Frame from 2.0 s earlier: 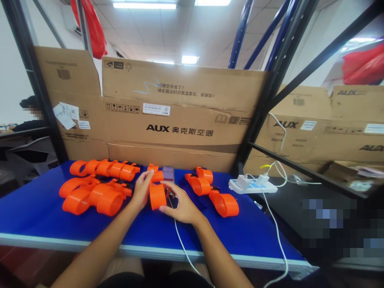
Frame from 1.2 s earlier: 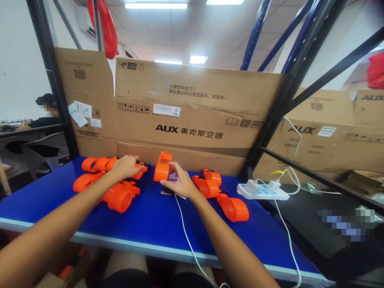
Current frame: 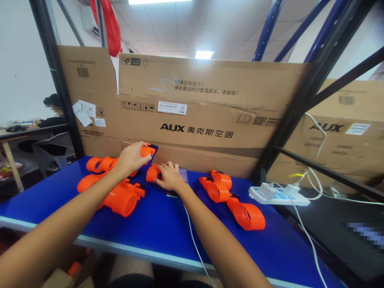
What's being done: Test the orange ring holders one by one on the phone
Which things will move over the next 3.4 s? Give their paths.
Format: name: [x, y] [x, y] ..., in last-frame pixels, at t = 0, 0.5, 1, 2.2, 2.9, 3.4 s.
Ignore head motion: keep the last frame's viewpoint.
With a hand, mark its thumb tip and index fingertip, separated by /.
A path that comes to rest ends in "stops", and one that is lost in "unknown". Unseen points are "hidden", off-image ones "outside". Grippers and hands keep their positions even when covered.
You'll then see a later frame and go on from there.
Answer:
orange ring holder: [146, 152] [178, 174] [177, 195] [180, 205] stops
left hand: [149, 155]/[147, 145] [185, 180]/[184, 166] [179, 172]/[182, 172] [178, 178]/[178, 181] stops
right hand: [155, 178]/[156, 165] [185, 157]/[183, 154] [186, 171]/[183, 166] [187, 186]/[186, 187] [185, 189]/[185, 192] [187, 188]/[190, 194]

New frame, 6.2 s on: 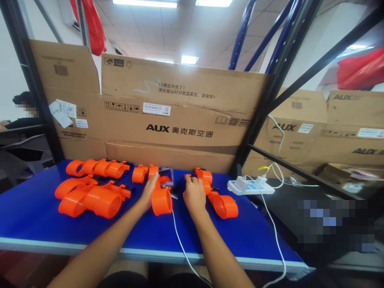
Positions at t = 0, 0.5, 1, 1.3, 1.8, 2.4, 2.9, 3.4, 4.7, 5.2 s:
orange ring holder: [161, 199] [161, 200] [161, 200] [161, 200] [162, 205] [162, 209] [161, 209] [162, 209] [161, 208] [159, 207]
left hand: [157, 172]/[162, 179] [157, 172]/[162, 179] [157, 173]/[162, 180] [158, 173]/[163, 179] [164, 176]/[165, 179] [167, 180]/[165, 180] [167, 181]/[165, 180] [166, 179]/[164, 180] [167, 180]/[166, 184] [162, 174]/[162, 183]
right hand: [192, 186]/[187, 175] [184, 188]/[186, 185] [177, 192]/[184, 183] [179, 192]/[185, 183] [177, 186]/[176, 174] [170, 187]/[170, 175] [170, 186]/[170, 176] [170, 186]/[169, 176] [171, 190]/[170, 180] [169, 188]/[167, 176]

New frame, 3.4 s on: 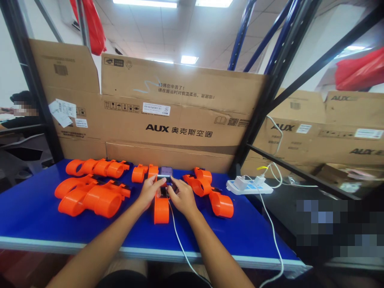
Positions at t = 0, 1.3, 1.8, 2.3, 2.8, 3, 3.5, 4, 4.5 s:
right hand: [170, 185]/[169, 176] [170, 190]/[169, 179] [169, 187]/[167, 176] [170, 187]/[167, 176] [170, 186]/[167, 175] [170, 186]/[166, 175] [176, 180]/[175, 189] [184, 176]/[186, 170] [186, 176]/[186, 172]

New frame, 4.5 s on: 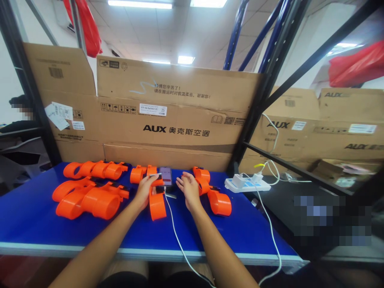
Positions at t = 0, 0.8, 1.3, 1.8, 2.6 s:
orange ring holder: [157, 204] [154, 203] hidden hidden [157, 213]
right hand: [183, 175]/[183, 171] [170, 182]/[169, 178] [173, 192]/[172, 189] [171, 195]/[169, 190] [168, 183]/[166, 183]

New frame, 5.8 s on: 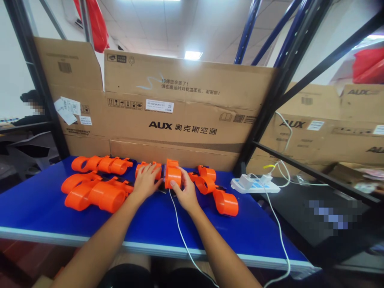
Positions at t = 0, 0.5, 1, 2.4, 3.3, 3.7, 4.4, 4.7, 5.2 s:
orange ring holder: [143, 170] [139, 169] [132, 170] stops
orange ring holder: [173, 175] [166, 176] [161, 173] [153, 168] stops
orange ring holder: [205, 184] [205, 184] [205, 184] [201, 183] [204, 180] [189, 170] [162, 195] [164, 199] [166, 200]
left hand: [160, 178]/[162, 166] [154, 175]/[156, 163] [153, 175]/[156, 161] [175, 203]/[180, 205] [173, 200]/[179, 202] [171, 178]/[170, 169] [159, 169]/[162, 168] [165, 171]/[165, 176] [167, 172]/[167, 174]
right hand: [171, 180]/[177, 166] [171, 180]/[175, 167] [172, 175]/[171, 167] [200, 177]/[206, 175] [207, 174]/[208, 174] [193, 171]/[193, 159] [174, 175]/[172, 179] [173, 180]/[173, 185] [175, 182]/[178, 189]

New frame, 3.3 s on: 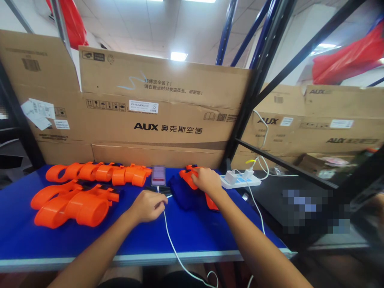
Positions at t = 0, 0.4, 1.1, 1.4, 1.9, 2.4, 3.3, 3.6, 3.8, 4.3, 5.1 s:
orange ring holder: [191, 179] [175, 171] [149, 199] [151, 204] [153, 204] [154, 205] [144, 196] [141, 193] [146, 200] [149, 204] [150, 206]
dark blue cloth: [183, 194] [183, 194] [183, 194] [183, 194] [183, 194] [183, 194] [183, 194] [168, 181] [175, 185] stops
left hand: [161, 203]/[167, 205] [158, 181]/[157, 171] [145, 172]/[149, 171] [151, 174]/[151, 179] [153, 175]/[154, 177] [153, 176]/[154, 175] unknown
right hand: [194, 174]/[195, 173] [179, 172]/[179, 160] [160, 177]/[159, 182] [160, 182]/[160, 187] [162, 184]/[165, 192] [162, 183]/[166, 192] [156, 185]/[153, 184] [172, 178]/[170, 171] [182, 178]/[180, 175] [185, 182]/[184, 182] [175, 187]/[185, 179]

